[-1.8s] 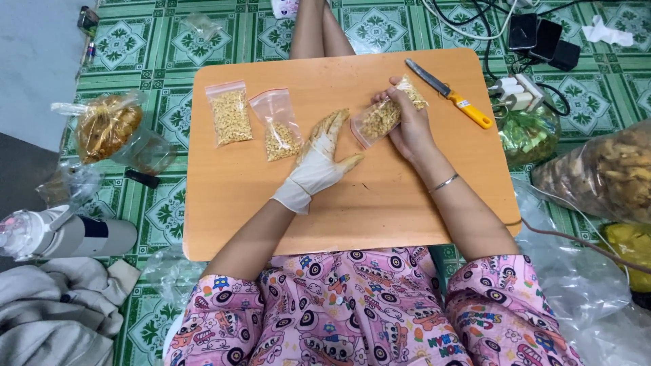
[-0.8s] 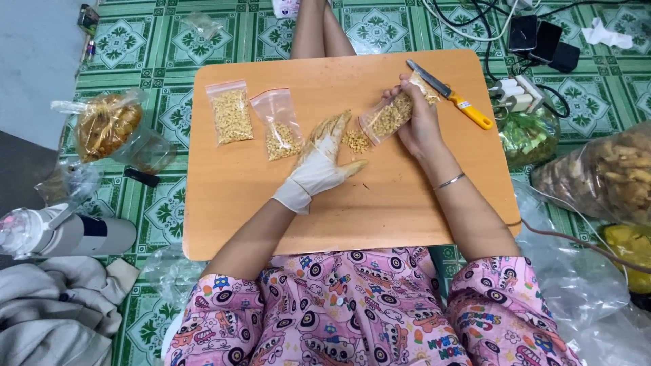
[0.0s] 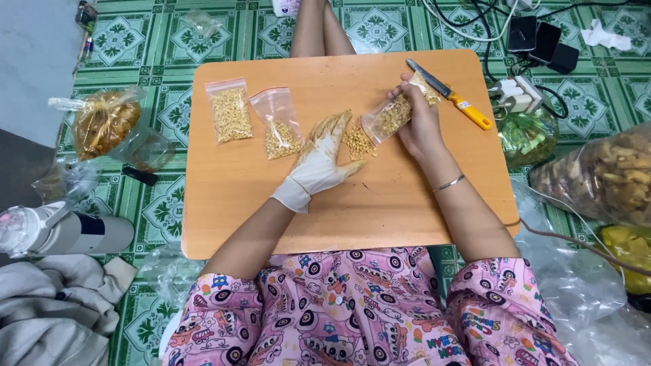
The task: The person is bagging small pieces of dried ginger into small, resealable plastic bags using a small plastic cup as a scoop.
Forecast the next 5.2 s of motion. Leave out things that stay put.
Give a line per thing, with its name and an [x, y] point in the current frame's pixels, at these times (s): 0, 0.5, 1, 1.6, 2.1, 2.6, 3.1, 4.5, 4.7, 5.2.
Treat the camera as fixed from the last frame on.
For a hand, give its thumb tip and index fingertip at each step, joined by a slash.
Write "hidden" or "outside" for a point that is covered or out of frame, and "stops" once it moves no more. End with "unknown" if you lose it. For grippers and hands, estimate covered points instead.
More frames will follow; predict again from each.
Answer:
full zip bag of ginger pieces: [396, 112] [401, 110] [396, 110] [353, 111] [346, 155] [357, 134] [348, 109] [352, 127] [353, 130] [350, 133]
left hand: [365, 167]/[350, 113] [365, 166]/[352, 113] [365, 145]/[355, 111] [349, 99]/[349, 84] [336, 123]/[334, 101] [354, 167]/[345, 141] [354, 141]/[356, 133] [350, 139]/[344, 152] [345, 135]/[345, 149] [347, 133]/[348, 138]
right hand: [404, 84]/[404, 78] [419, 81]/[415, 80] [411, 89]/[385, 87] [378, 107]/[327, 154] [357, 136]/[358, 125] [378, 103]/[378, 106] [342, 138]/[348, 137] [352, 120]/[357, 124] [349, 125]/[357, 129] [368, 105]/[368, 101]

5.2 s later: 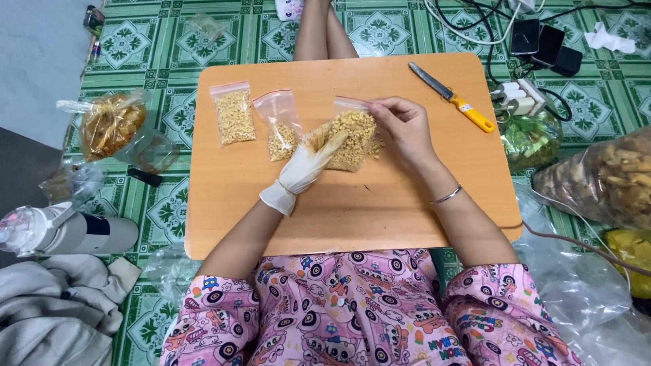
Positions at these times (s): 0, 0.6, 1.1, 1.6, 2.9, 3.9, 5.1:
full zip bag of ginger pieces: [352, 135] [352, 150] [339, 142] [333, 133] [327, 121] [323, 113] [324, 116]
left hand: [348, 135]/[349, 141] [349, 146]/[347, 133] [334, 144]/[333, 145] [326, 128]/[320, 124] [322, 119]/[318, 112] [304, 108]/[299, 97] [300, 110]/[299, 100]
right hand: [370, 107]/[369, 104] [365, 118]/[366, 122] [369, 110]/[366, 108] [366, 118]/[368, 127] [374, 108]/[372, 114] [369, 119]/[361, 110] [374, 127]/[362, 123]

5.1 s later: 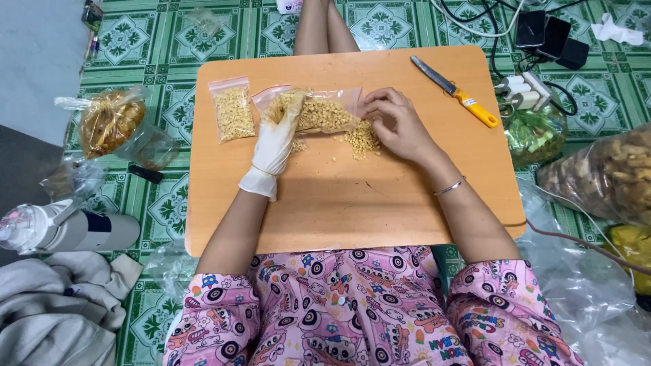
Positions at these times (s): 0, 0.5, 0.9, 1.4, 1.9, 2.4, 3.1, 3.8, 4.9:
full zip bag of ginger pieces: [324, 112] [328, 109] [346, 118] [356, 152] [340, 136] [347, 131] [336, 150] stops
left hand: [301, 105]/[299, 95] [295, 96]/[301, 95] [330, 118]/[327, 106] [343, 146]/[347, 135] [316, 122]/[330, 120] [329, 125]/[341, 123] [343, 138]/[338, 125] [343, 141]/[338, 125] [351, 129]/[343, 120]
right hand: [376, 123]/[364, 119] [369, 110]/[364, 105] [378, 100]/[375, 97] [365, 120]/[363, 116] [374, 112]/[374, 112] [363, 117]/[363, 113] [356, 129]/[356, 124] [352, 130]/[352, 124] [350, 128]/[350, 121]

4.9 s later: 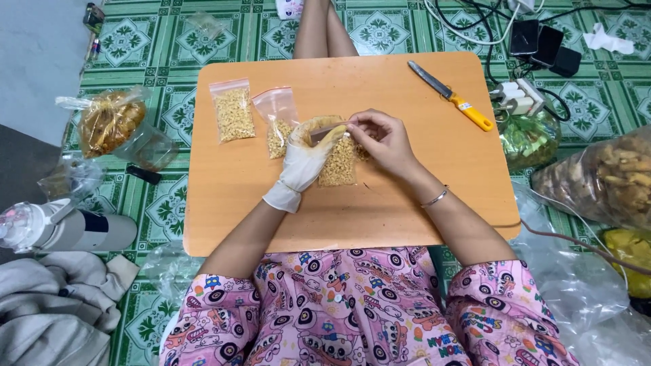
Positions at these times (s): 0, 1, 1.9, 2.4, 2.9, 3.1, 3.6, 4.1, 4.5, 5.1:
full zip bag of ginger pieces: [337, 156] [338, 157] [344, 153] [341, 155] [328, 131] [376, 78] [405, 88] stops
partly filled zip bag of ginger pieces: [277, 122] [277, 122] [277, 122] [277, 122] [277, 122] [277, 122] [282, 119] [314, 122] [398, 109] [420, 121]
left hand: [349, 131]/[342, 122] [347, 135]/[343, 123] [339, 127]/[343, 125] [338, 132]/[343, 133] [308, 106]/[298, 101] [312, 108]/[276, 78] [304, 129]/[270, 79] [335, 120]/[305, 78] [348, 161]/[320, 87] [389, 161]/[380, 114]
right hand: [349, 130]/[348, 123] [349, 131]/[349, 128] [357, 122]/[358, 122] [353, 130]/[355, 124] [342, 148]/[343, 137] [383, 89]/[389, 87] [419, 86]/[427, 62] [344, 150]/[349, 97] [377, 129]/[380, 87] [398, 134]/[408, 92]

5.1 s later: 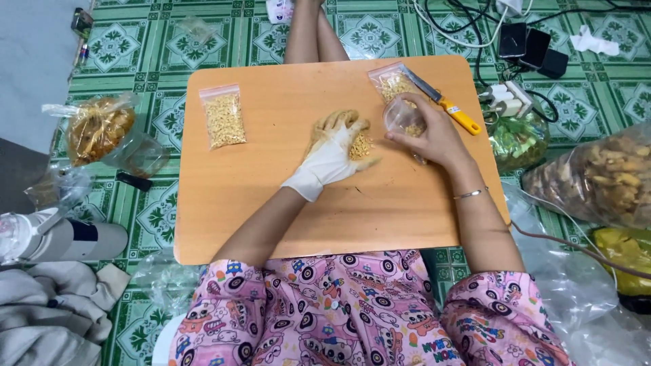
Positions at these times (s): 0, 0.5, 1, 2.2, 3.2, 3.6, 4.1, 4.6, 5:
partly filled zip bag of ginger pieces: [408, 124] [405, 129] [391, 140] [366, 142] [374, 138] [370, 139] [368, 142] [369, 145] [391, 136]
small heap of dried ginger pieces: [358, 145] [357, 143] [352, 140] hidden [344, 129] [343, 131] [346, 136] [349, 141] [351, 145]
left hand: [379, 164]/[370, 118] [373, 152]/[368, 132] [364, 142]/[354, 138] [350, 119]/[345, 109] [365, 126]/[357, 116] [353, 117]/[355, 114] [350, 116]/[354, 111] [356, 122]/[360, 116] [348, 118]/[360, 119]
right hand: [388, 138]/[396, 96] [388, 142]/[395, 102] [381, 162]/[383, 123] [355, 164]/[363, 123] [361, 157]/[369, 117] [360, 158]/[367, 118] [364, 156]/[357, 117] [368, 164]/[366, 104] [383, 149]/[379, 112]

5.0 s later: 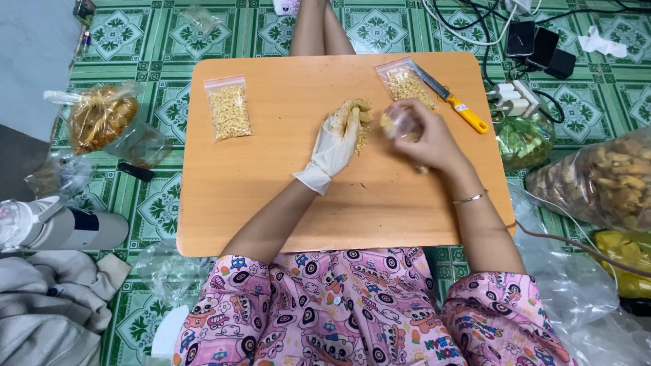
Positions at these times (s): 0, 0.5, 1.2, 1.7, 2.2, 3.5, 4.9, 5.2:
partly filled zip bag of ginger pieces: [404, 129] [434, 116] [431, 117] [433, 116] [432, 116] [395, 142] [366, 138] [363, 142]
left hand: [359, 110]/[372, 111] [387, 158]/[367, 94] [388, 143]/[377, 93] [407, 169]/[399, 134] [381, 101]/[376, 79] [355, 127]/[364, 113] [344, 97]/[355, 83] [350, 88]/[361, 85]
right hand: [393, 144]/[391, 105] [424, 108]/[422, 83] [423, 108]/[423, 83] [423, 109]/[423, 84] [421, 110]/[422, 84] [383, 166]/[383, 125] [356, 159]/[359, 126] [352, 168]/[352, 124]

